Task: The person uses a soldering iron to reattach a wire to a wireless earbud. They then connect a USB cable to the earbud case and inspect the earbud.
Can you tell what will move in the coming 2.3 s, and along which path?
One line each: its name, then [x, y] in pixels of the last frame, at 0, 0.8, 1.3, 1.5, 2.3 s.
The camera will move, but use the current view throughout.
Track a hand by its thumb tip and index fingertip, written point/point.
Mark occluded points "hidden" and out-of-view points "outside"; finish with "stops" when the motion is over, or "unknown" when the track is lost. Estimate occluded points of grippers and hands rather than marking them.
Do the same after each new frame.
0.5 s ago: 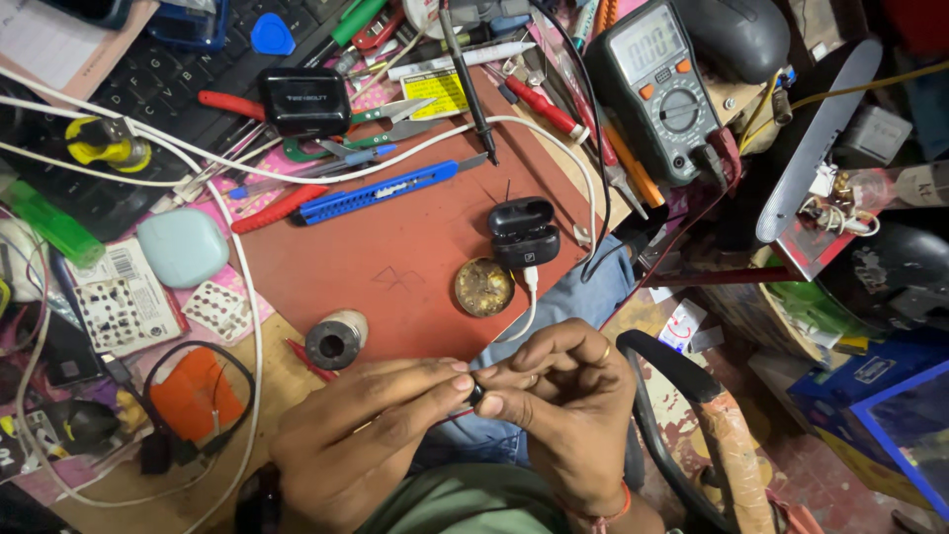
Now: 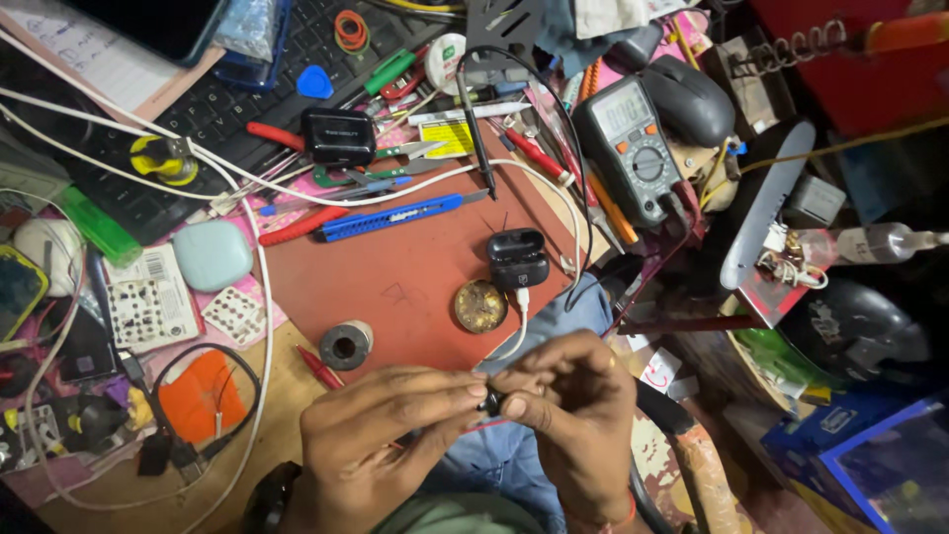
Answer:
small black wireless earbud: [492, 400] [467, 359] [461, 375] [458, 376] [385, 281]
left hand: [475, 412]/[471, 385] [459, 385]/[470, 342] [446, 391]/[461, 351] [441, 387]/[458, 353] [385, 296]/[383, 267]
right hand: [507, 400]/[537, 364] [508, 359]/[527, 329] [486, 375]/[528, 354] [482, 372]/[524, 357] [425, 280]/[423, 259]

